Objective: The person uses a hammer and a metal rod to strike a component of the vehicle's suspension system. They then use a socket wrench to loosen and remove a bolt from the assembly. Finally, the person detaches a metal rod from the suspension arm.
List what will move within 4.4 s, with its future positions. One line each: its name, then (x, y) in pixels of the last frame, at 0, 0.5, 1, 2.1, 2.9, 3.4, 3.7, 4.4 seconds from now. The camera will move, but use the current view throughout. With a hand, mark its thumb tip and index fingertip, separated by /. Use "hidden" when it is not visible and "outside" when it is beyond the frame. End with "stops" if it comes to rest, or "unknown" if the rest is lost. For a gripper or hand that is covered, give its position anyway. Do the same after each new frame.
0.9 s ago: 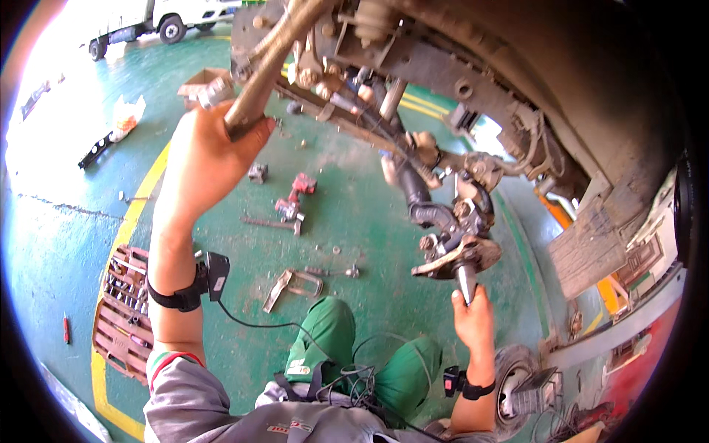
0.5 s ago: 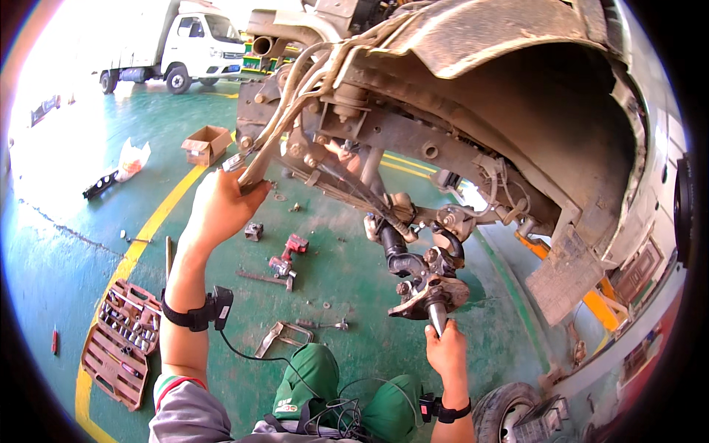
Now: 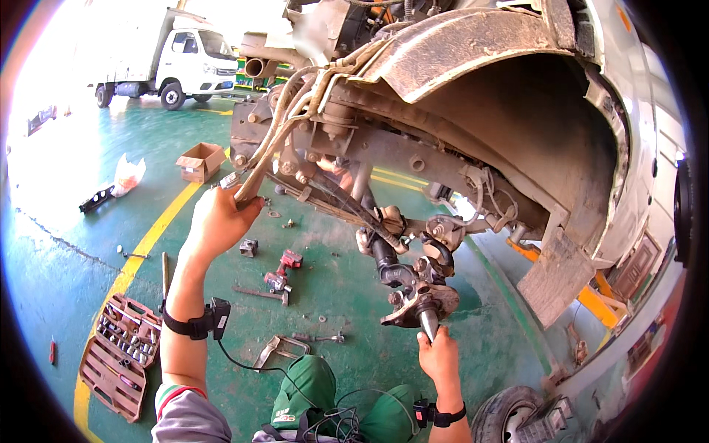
left hand: (261, 201)/(247, 199) (260, 200)/(242, 203) (256, 197)/(241, 209) (242, 193)/(232, 207) (235, 194)/(226, 204) (251, 194)/(237, 209) (255, 194)/(241, 207) (249, 192)/(235, 208)

